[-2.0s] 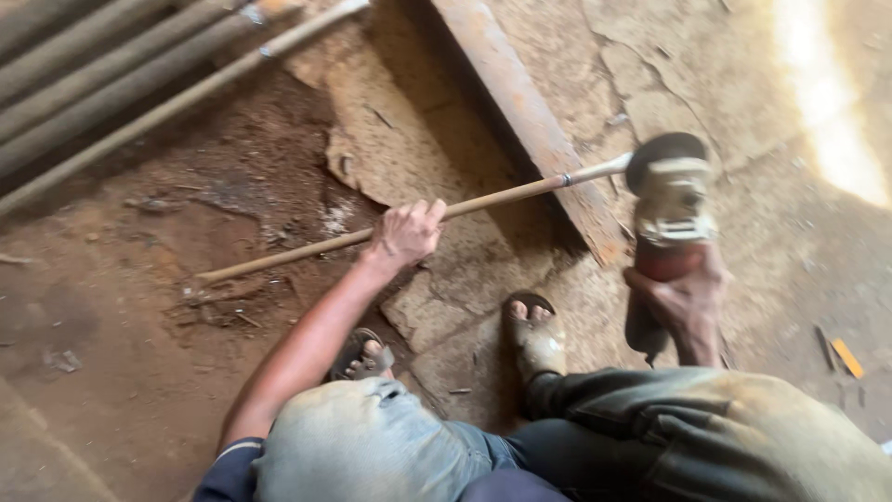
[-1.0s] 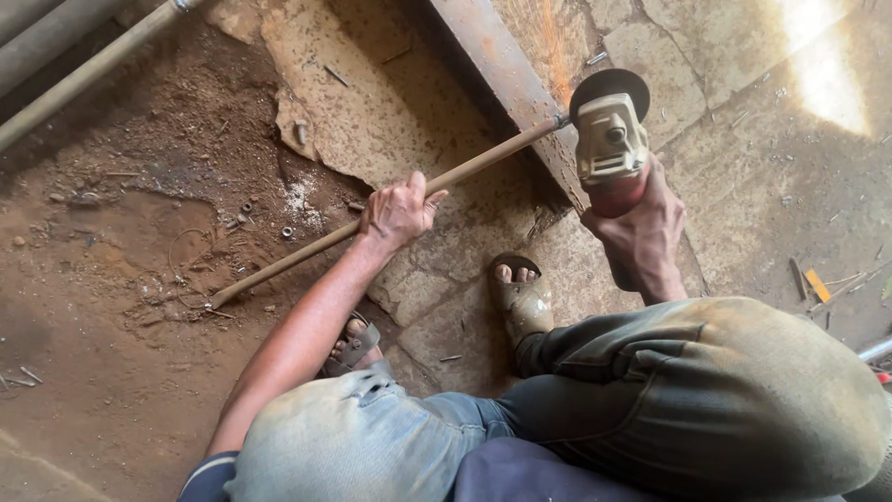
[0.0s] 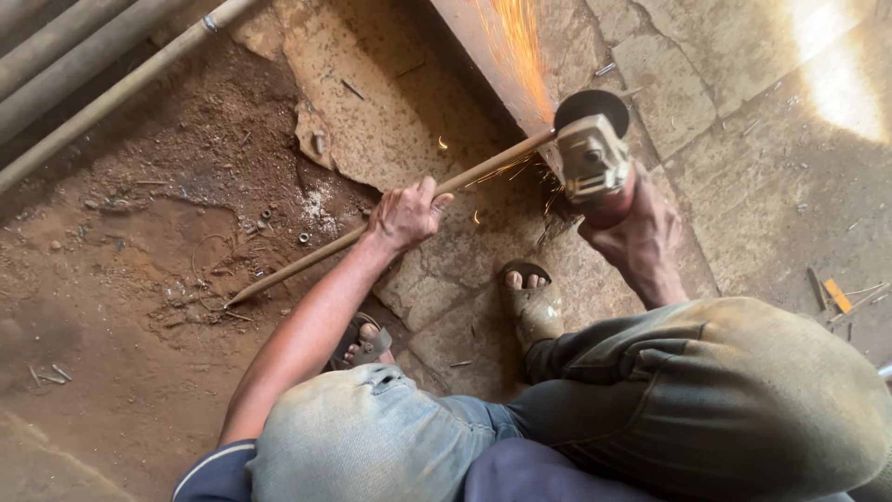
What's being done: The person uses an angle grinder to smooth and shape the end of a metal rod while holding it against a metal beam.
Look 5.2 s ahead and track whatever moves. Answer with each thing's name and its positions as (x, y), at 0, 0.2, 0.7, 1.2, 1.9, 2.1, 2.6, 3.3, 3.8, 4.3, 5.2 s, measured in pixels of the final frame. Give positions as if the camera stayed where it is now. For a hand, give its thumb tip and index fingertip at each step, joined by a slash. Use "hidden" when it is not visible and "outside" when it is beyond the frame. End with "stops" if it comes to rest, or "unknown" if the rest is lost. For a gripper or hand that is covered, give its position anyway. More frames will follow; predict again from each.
angle grinder: (598, 177) (609, 174) (611, 166) (598, 171) (615, 169) (589, 176) (598, 164) (609, 153) (593, 163) (605, 156) (593, 157)
left hand: (450, 194)/(427, 193) (451, 197)/(429, 192) (446, 193)/(424, 198) (445, 193)/(423, 192) (442, 194)/(420, 192) (444, 193)/(424, 182) (446, 192)/(427, 190) (442, 196)/(425, 190) (436, 194)/(426, 187) (446, 192)/(429, 185) (447, 192)/(435, 177)
right hand: (590, 221)/(633, 160) (593, 221)/(637, 158) (595, 206)/(646, 148) (589, 205)/(638, 149) (596, 203)/(647, 149) (586, 203)/(633, 154) (582, 201)/(641, 137) (588, 200)/(646, 135) (586, 202)/(643, 138) (588, 196)/(646, 131) (589, 203)/(638, 135)

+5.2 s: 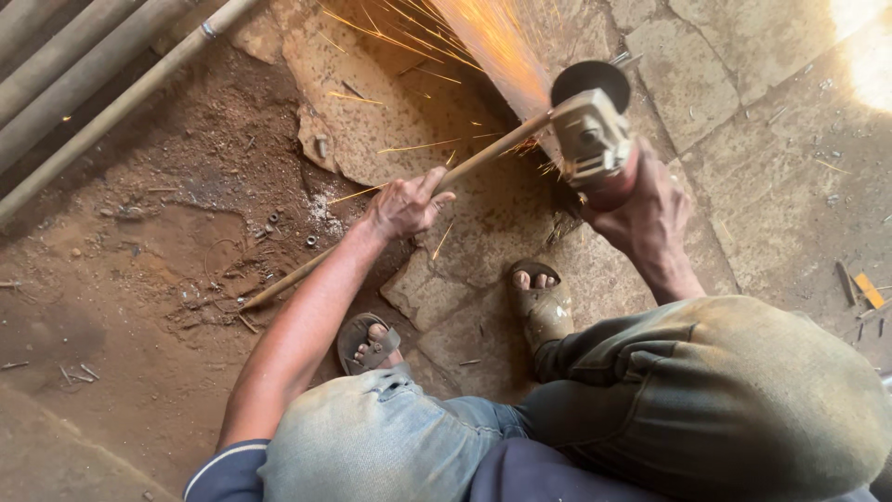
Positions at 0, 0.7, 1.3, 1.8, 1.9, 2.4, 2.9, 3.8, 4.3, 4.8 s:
angle grinder: (595, 153) (605, 148) (611, 144) (593, 157) (608, 147) (597, 158) (640, 146) (695, 170) (680, 165) (689, 170)
longer thin metal rod with flat tip: (103, 121) (103, 121) (103, 121) (103, 121) (103, 121) (103, 121) (103, 121) (103, 121) (93, 147) (379, 120)
left hand: (450, 192)/(438, 177) (456, 189)/(434, 185) (460, 189)/(432, 191) (458, 187)/(435, 188) (456, 192)/(434, 192) (457, 185)/(438, 191) (451, 193)/(432, 193) (277, 30)/(259, 7) (167, 114)/(126, 88) (387, 126)/(379, 134)
right hand: (592, 200)/(640, 129) (590, 189)/(638, 123) (588, 191)/(646, 127) (590, 201)/(640, 134) (593, 195)/(644, 130) (587, 197)/(642, 132) (622, 200)/(674, 145) (649, 212)/(709, 166) (636, 216)/(695, 163) (637, 219)/(700, 169)

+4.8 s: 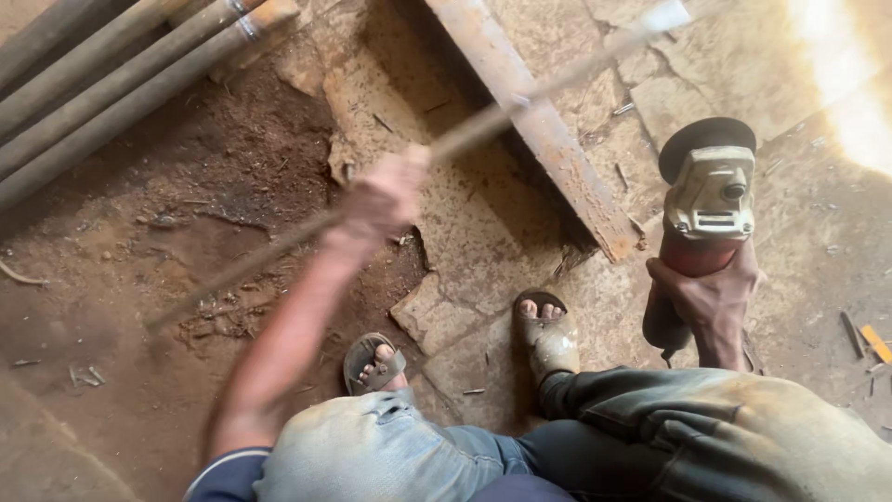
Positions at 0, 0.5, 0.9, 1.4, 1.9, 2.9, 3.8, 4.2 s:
angle grinder: (707, 220) (669, 217) (655, 210) (646, 213) (636, 209) (659, 210) (653, 207) (640, 212)
longer thin metal rod with flat tip: (418, 160) (473, 205) (490, 216) (496, 215) (507, 207) stops
left hand: (418, 160)/(409, 167) (458, 216)/(435, 218) (471, 228)/(448, 233) (475, 231)/(448, 231) (478, 227)/(450, 230) (471, 232)/(444, 233) (469, 228)/(443, 228) (467, 227)/(447, 221)
right hand: (654, 263)/(717, 220) (637, 265)/(688, 217) (632, 257)/(679, 199) (625, 258)/(683, 193) (630, 253)/(676, 196) (637, 243)/(681, 201) (637, 240)/(679, 208) (627, 252)/(670, 210)

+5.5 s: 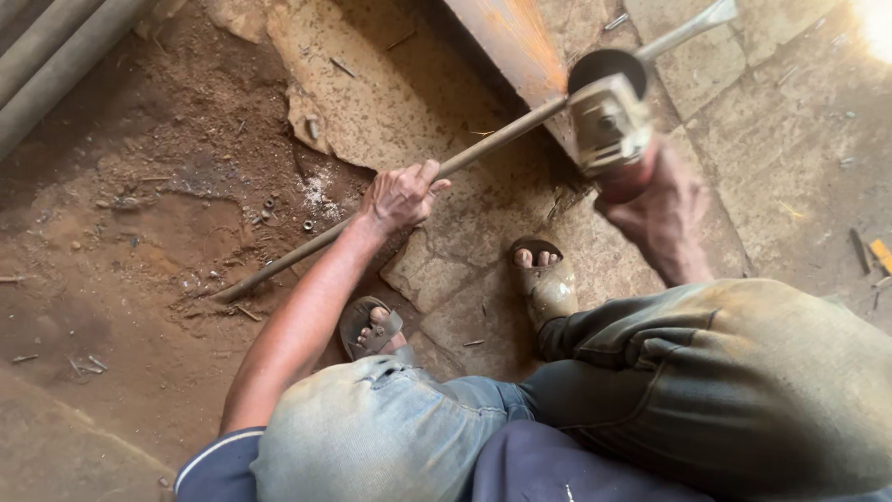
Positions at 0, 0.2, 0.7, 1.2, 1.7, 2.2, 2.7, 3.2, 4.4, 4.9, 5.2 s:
angle grinder: (613, 145) (622, 130) (632, 133) (605, 146) (613, 150) (611, 148) (625, 157) (606, 163) (622, 153) (599, 162) (599, 165)
longer thin metal rod with flat tip: (471, 153) (470, 149) (466, 155) (464, 155) (462, 149) (466, 195) (460, 176) (453, 179) (461, 165) (457, 167) (454, 172)
left hand: (444, 180)/(428, 171) (443, 175)/(427, 170) (447, 173)/(425, 179) (448, 171)/(423, 179) (445, 168)/(422, 165) (460, 201)/(435, 208) (449, 191)/(423, 201) (449, 185)/(425, 199) (444, 181)/(422, 185) (445, 184)/(421, 190) (447, 185)/(425, 194)
right hand: (611, 182)/(648, 136) (612, 180)/(653, 131) (614, 182)/(654, 138) (605, 186)/(644, 142) (605, 193)/(644, 138) (603, 189)/(643, 122) (613, 206)/(659, 144) (605, 210)/(645, 160) (607, 199)/(649, 149) (604, 202)/(638, 153) (602, 199)/(635, 151)

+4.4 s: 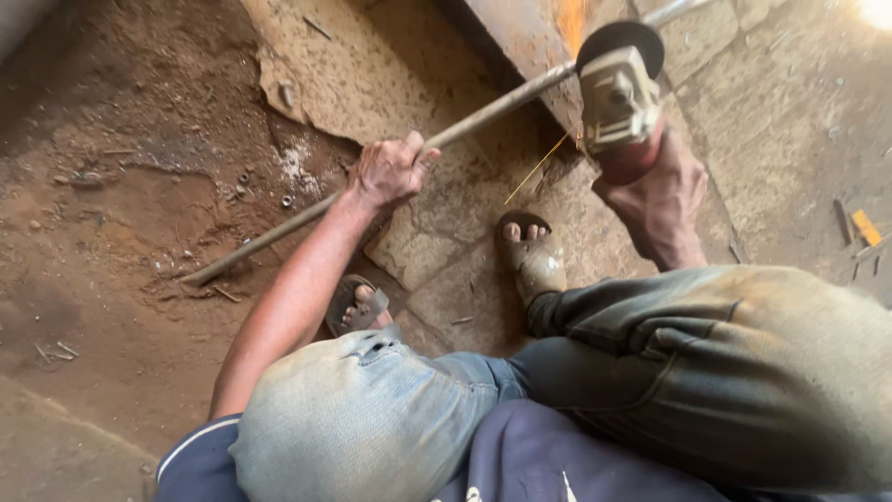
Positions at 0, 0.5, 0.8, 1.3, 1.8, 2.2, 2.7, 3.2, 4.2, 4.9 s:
angle grinder: (622, 123) (597, 132) (597, 135) (604, 128) (625, 118) (615, 117) (727, 127) (748, 123) (731, 106) (675, 128)
longer thin metal rod with flat tip: (453, 134) (449, 137) (445, 142) (444, 137) (435, 139) (439, 133) (442, 135) hidden hidden hidden
thick dark metal rod: (11, 20) (11, 20) (11, 20) (11, 20) (11, 20) (11, 20) (11, 20) (11, 20) outside (399, 162)
left hand: (435, 151)/(412, 155) (436, 155)/(411, 161) (438, 156)/(415, 165) (440, 158)/(419, 168) (423, 163)/(411, 173) (415, 167)/(402, 175) (392, 165)/(372, 172) outside (111, 55)/(67, 26) (445, 155)/(421, 124)
right hand: (604, 171)/(650, 119) (600, 175)/(638, 123) (599, 171)/(636, 121) (601, 172)/(641, 112) (605, 162)/(658, 107) (600, 168)/(652, 105) (662, 177)/(743, 122) (679, 175)/(756, 123) (658, 172)/(730, 124) (640, 189)/(701, 131)

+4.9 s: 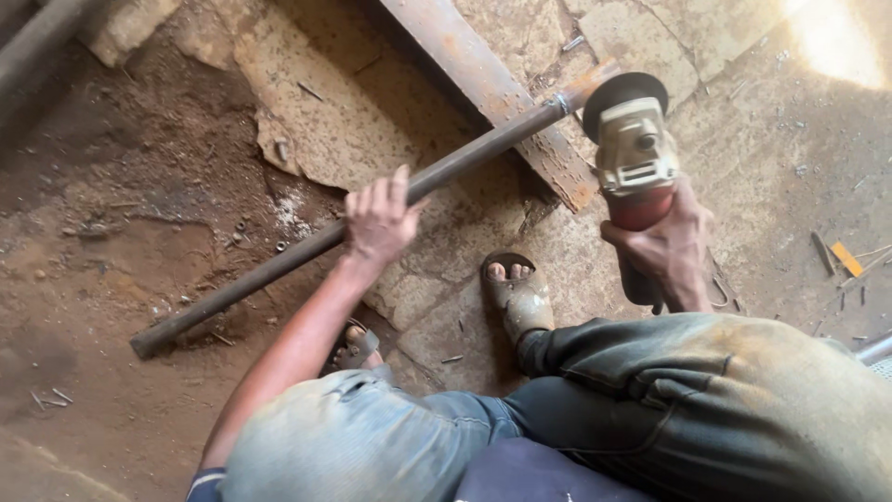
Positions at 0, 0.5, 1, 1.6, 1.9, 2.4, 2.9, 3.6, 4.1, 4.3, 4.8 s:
angle grinder: (636, 172) (626, 175) (617, 174) (626, 164) (632, 161) (611, 170) (618, 164) (625, 153) (605, 159) (609, 161) (620, 163)
left hand: (428, 200)/(404, 172) (426, 212)/(398, 204) (408, 209)/(394, 204) (395, 208)/(393, 203) (387, 208)/(391, 206) (397, 214)/(391, 202) (396, 213)/(390, 199) (392, 215)/(398, 189) (391, 209)/(396, 192) (403, 207)/(402, 185) (398, 203)/(400, 197)
right hand: (608, 228)/(660, 174) (604, 222)/(654, 163) (598, 217)/(647, 162) (604, 212)/(647, 160) (607, 205)/(653, 159) (596, 207)/(643, 151) (603, 207)/(648, 155) (600, 199)/(642, 152) (591, 203)/(639, 143) (597, 199)/(636, 156) (598, 206)/(648, 153)

